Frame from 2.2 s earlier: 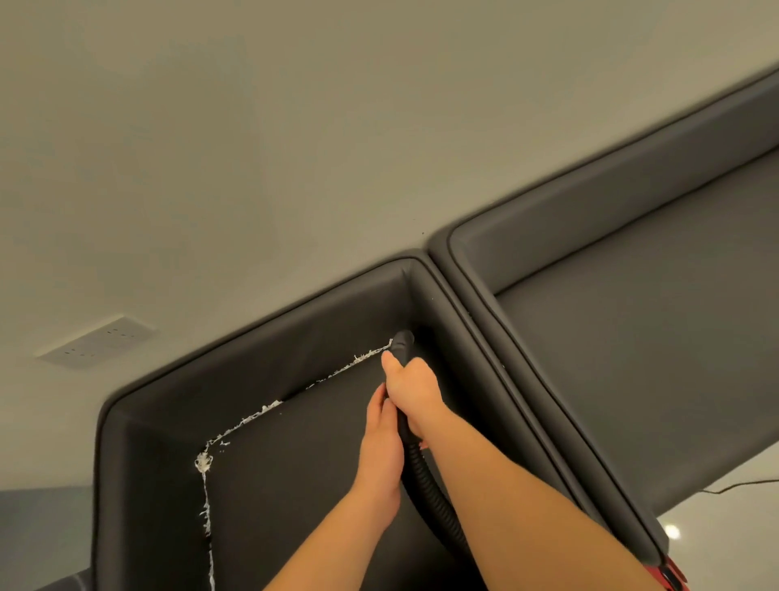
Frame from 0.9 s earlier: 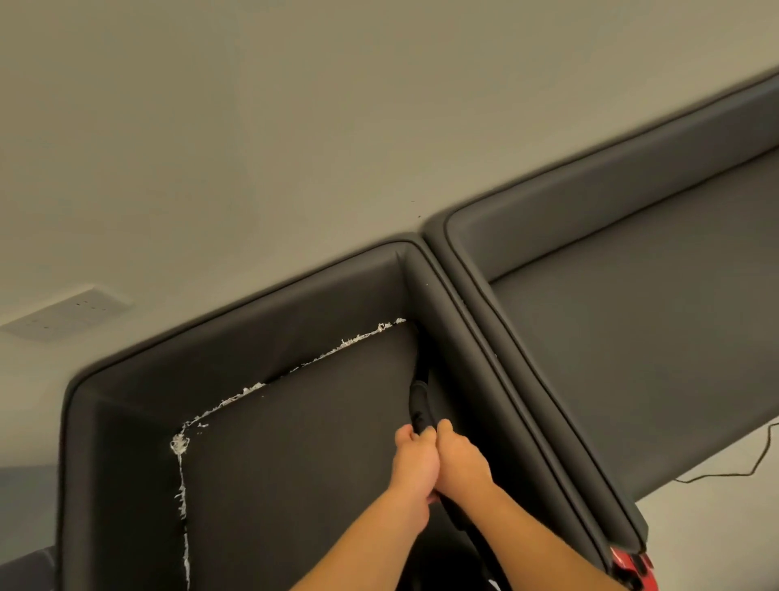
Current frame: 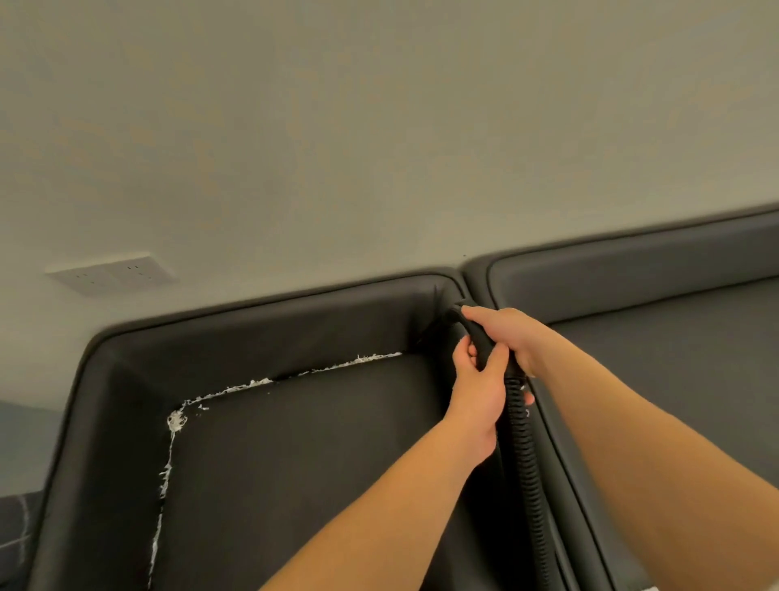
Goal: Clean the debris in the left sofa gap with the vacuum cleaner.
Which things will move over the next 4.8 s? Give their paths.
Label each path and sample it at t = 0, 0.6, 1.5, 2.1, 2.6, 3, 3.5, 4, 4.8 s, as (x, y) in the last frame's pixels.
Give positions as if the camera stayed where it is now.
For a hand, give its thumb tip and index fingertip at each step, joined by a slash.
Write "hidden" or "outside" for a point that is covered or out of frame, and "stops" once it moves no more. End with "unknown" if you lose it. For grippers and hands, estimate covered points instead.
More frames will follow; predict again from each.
black vacuum hose with crevice nozzle: (486, 346) (463, 351) (447, 343) (444, 327) (438, 319) (440, 317) (407, 331) (405, 333) (383, 343)
left hand: (507, 345)/(481, 330) (484, 351)/(455, 333) (458, 339)/(433, 325) (454, 320)/(429, 309) (449, 314)/(421, 307) (459, 310)/(426, 303) (418, 324)/(394, 316) (415, 327)/(387, 315) (393, 340)/(365, 329)
right hand: (460, 312)/(463, 342) (436, 318)/(440, 349) (422, 317)/(427, 336) (412, 301)/(424, 323) (414, 301)/(420, 322) (412, 296)/(423, 320) (385, 309)/(394, 327) (374, 311)/(388, 327) (355, 322)/(371, 335)

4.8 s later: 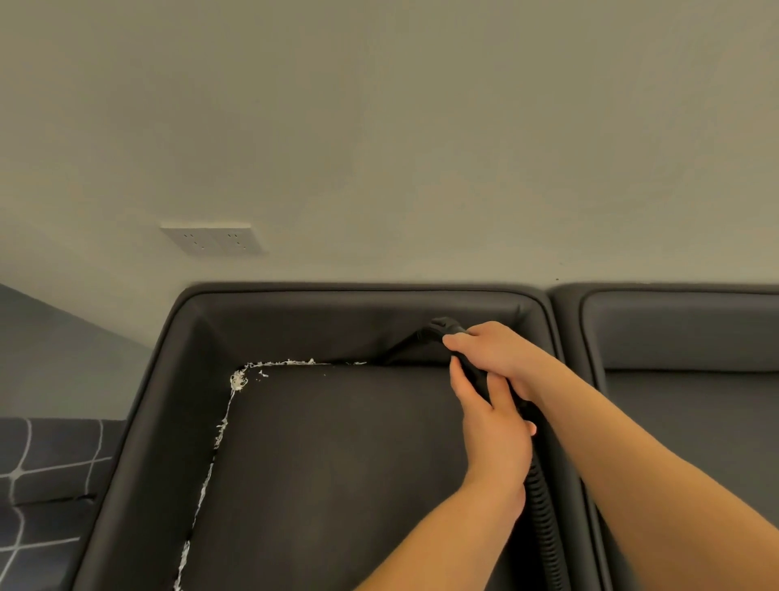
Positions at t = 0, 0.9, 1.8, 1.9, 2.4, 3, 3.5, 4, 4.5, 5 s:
black vacuum hose with crevice nozzle: (476, 370) (453, 378) (433, 376) (442, 372) (419, 376) (387, 353) (409, 428) (417, 485) (188, 564) (214, 465)
left hand: (491, 372)/(457, 350) (468, 380)/(435, 356) (444, 378)/(416, 357) (456, 377)/(422, 350) (433, 379)/(403, 357) (396, 355)/(375, 341) (424, 434)/(403, 411) (429, 497)/(404, 451) (186, 588)/(204, 541) (208, 481)/(223, 445)
right hand: (447, 340)/(463, 359) (423, 345)/(439, 360) (408, 346)/(417, 366) (412, 341)/(425, 360) (391, 346)/(402, 364) (367, 328)/(373, 348) (395, 406)/(396, 421) (390, 458)/(396, 481) (178, 519)/(171, 563) (199, 432)/(201, 455)

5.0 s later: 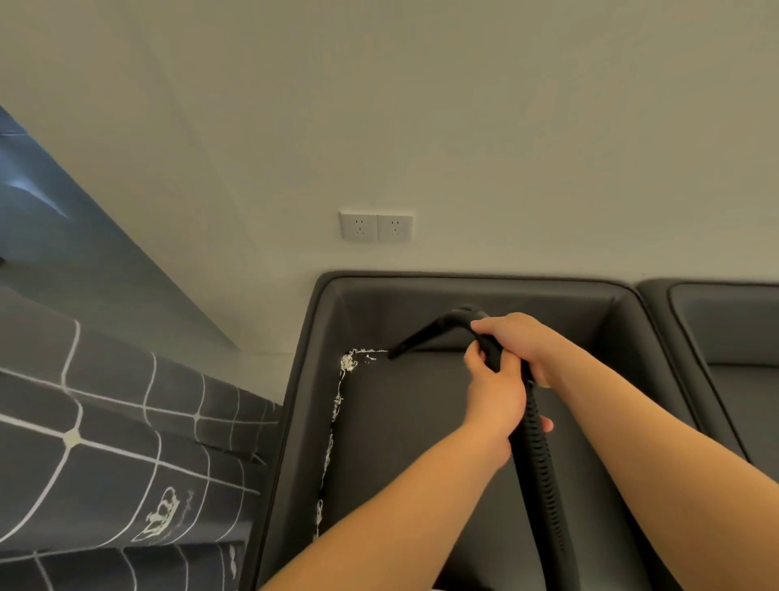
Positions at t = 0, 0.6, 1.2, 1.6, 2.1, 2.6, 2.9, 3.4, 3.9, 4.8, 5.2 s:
black vacuum hose with crevice nozzle: (493, 349) (519, 291) (544, 309) (531, 302) (531, 344) (498, 317) (505, 338) (479, 325) (457, 352) (419, 423) (448, 403)
left hand: (511, 348)/(491, 339) (537, 287)/(521, 286) (575, 317)/(547, 298) (559, 307)/(534, 286) (557, 353)/(524, 329) (519, 322)/(491, 302) (523, 348)/(498, 325) (496, 328)/(465, 309) (475, 365)/(455, 339) (448, 472)/(429, 418) (473, 438)/(451, 393)
right hand: (473, 329)/(476, 346) (500, 277)/(506, 296) (526, 290)/(529, 313) (510, 282)/(514, 307) (511, 319)/(519, 344) (477, 294)/(484, 315) (494, 314)/(494, 338) (454, 301)/(472, 317) (440, 331)/(450, 349) (387, 410)/(407, 415) (423, 379)/(445, 396)

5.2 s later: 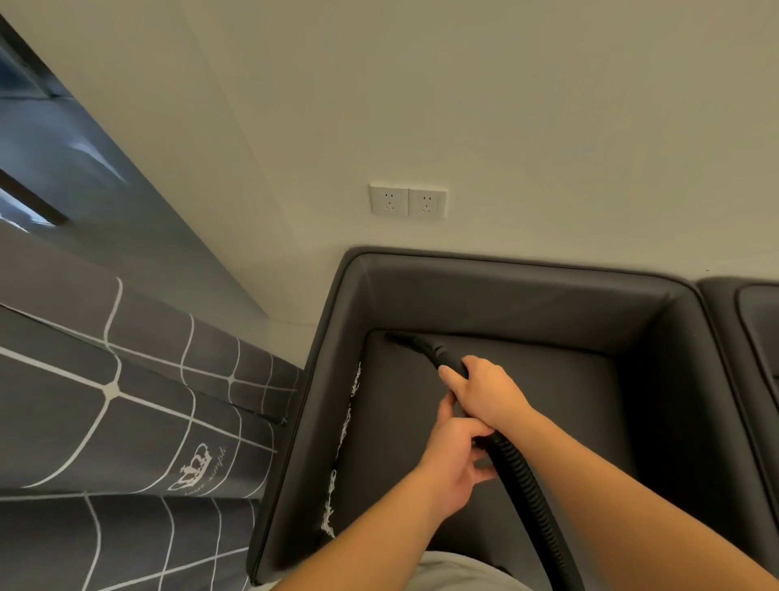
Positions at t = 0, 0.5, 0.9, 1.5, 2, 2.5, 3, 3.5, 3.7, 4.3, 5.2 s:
black vacuum hose with crevice nozzle: (466, 395) (425, 414) (406, 439) (432, 449) (439, 495) (405, 514) outside (362, 590) (363, 543) outside outside
left hand: (490, 435)/(471, 385) (443, 469)/(424, 405) (419, 490)/(427, 453) (428, 476)/(434, 444) (433, 506)/(452, 497) (394, 537)/(418, 530) (331, 571)/(350, 576) (358, 557)/(361, 563) (358, 512)/(356, 512) outside outside
right hand: (442, 367)/(464, 387) (396, 391)/(414, 403) (386, 427)/(406, 424) (403, 430)/(420, 447) (410, 477)/(431, 483) (376, 502)/(398, 493) (329, 582)/(359, 578) outside/(368, 582) (359, 556)/(365, 539) outside outside

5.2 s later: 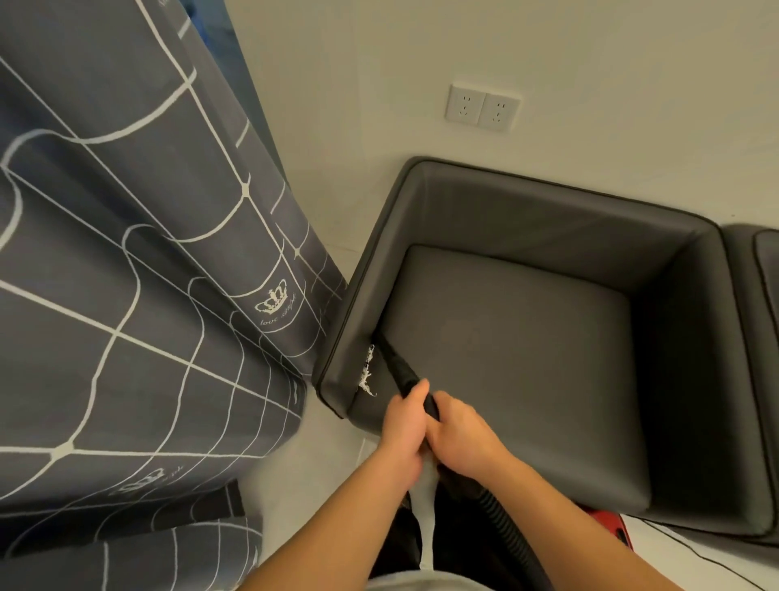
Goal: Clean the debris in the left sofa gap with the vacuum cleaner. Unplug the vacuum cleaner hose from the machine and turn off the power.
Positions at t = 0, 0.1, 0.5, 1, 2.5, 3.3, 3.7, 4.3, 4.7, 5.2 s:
black vacuum hose with crevice nozzle: (433, 417) (444, 437) (476, 473) (534, 549) outside outside outside outside outside outside
red and black vacuum cleaner: (606, 529) (606, 529) (606, 529) (606, 529) (606, 529) (606, 529) (600, 550) outside outside outside
left hand: (428, 384)/(431, 395) (434, 399)/(437, 410) (453, 429)/(452, 443) (505, 493)/(502, 504) outside outside outside/(597, 575) outside outside outside
right hand: (418, 412)/(429, 423) (427, 428)/(439, 442) (453, 462)/(465, 476) (509, 532)/(520, 551) outside outside outside outside outside outside

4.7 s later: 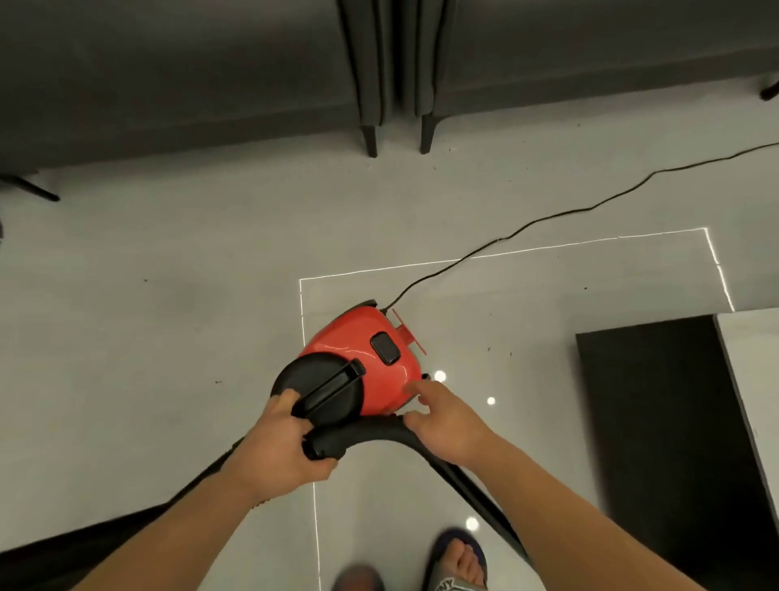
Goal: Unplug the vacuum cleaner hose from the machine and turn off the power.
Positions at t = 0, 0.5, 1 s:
black vacuum hose with crevice nozzle: (344, 434) (363, 463) (316, 493)
red and black vacuum cleaner: (348, 372) (353, 382) (360, 387)
left hand: (337, 461)/(320, 462) (368, 479)/(347, 457) (346, 457)/(343, 421)
right hand: (407, 410)/(400, 387) (394, 394)/(395, 350) (434, 419)/(428, 396)

